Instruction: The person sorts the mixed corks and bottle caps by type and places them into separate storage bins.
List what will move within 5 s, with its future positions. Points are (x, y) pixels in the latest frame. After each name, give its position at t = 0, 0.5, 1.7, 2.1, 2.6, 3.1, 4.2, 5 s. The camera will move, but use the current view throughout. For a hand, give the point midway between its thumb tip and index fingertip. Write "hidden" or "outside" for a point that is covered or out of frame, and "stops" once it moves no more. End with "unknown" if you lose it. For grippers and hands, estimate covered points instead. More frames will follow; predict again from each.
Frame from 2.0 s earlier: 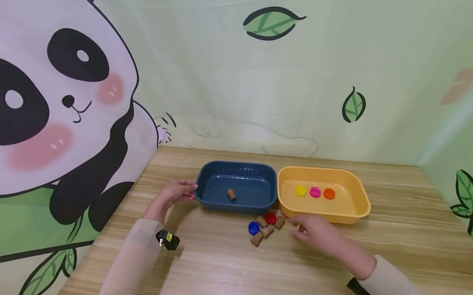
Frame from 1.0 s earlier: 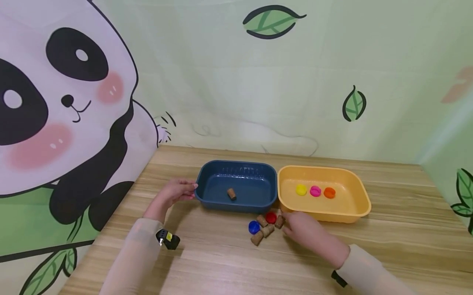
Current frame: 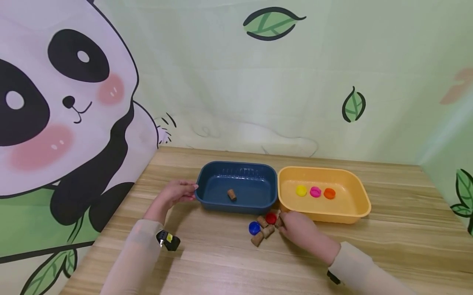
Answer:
brown cork: (279, 222) (279, 222) (289, 223) (291, 212) (287, 187) (278, 165) (250, 146) (226, 164)
right hand: (276, 221) (275, 219) (282, 223) (284, 211) (282, 185) (274, 164) (247, 146) (225, 162)

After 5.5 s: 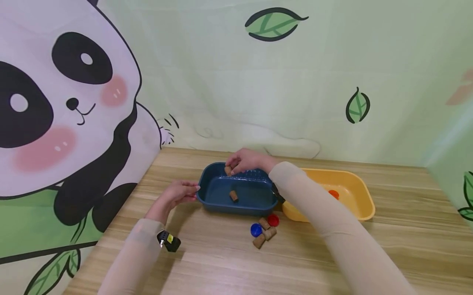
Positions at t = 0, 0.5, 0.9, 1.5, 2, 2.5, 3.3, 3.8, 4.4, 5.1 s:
brown cork: (228, 170) (231, 178) (231, 181) (236, 182) stops
right hand: (227, 168) (229, 175) (228, 177) (232, 178) (230, 180) (232, 180) (234, 165) (242, 153) (260, 165) (278, 202)

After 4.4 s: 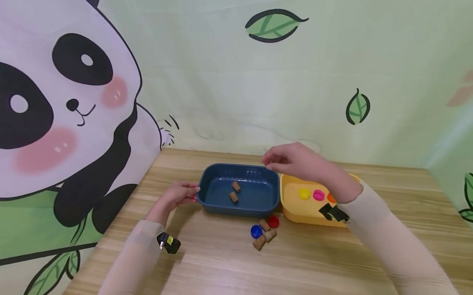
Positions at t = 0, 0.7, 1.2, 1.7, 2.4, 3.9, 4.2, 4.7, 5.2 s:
light tan cork: (270, 234) (270, 234) (270, 234) (270, 234) (270, 235) (272, 233) (273, 228) (269, 216) (264, 205)
right hand: (260, 166) (279, 203) (275, 221) (271, 226) (266, 226) (269, 226) (269, 223) (267, 212) (264, 201)

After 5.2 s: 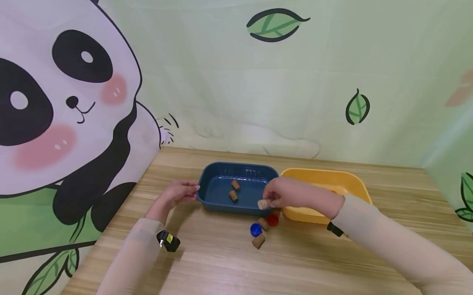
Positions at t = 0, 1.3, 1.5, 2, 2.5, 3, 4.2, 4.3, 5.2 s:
light tan cork: (264, 204) (254, 177) (254, 178) (251, 180) (249, 182) (249, 185) (248, 190) stops
right hand: (264, 200) (254, 176) (253, 176) (250, 176) (248, 179) (248, 182) stops

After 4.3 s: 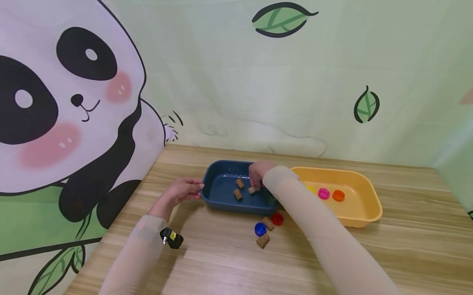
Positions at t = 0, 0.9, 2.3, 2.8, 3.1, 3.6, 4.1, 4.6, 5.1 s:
right hand: (254, 185) (253, 184) (258, 174) (264, 174) (267, 169) (269, 172) (273, 187) (274, 204) (267, 224)

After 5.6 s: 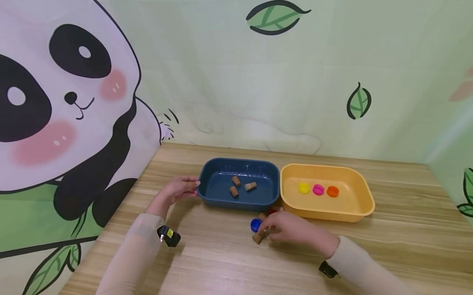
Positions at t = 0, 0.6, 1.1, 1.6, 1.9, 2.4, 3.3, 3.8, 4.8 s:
brown cork: (259, 236) (258, 236) (259, 236) (260, 239) (260, 238) (263, 231) (261, 193) (252, 168) (232, 157)
right hand: (258, 229) (255, 229) (257, 228) (257, 229) (257, 229) (258, 223) (260, 189) (251, 167) (231, 155)

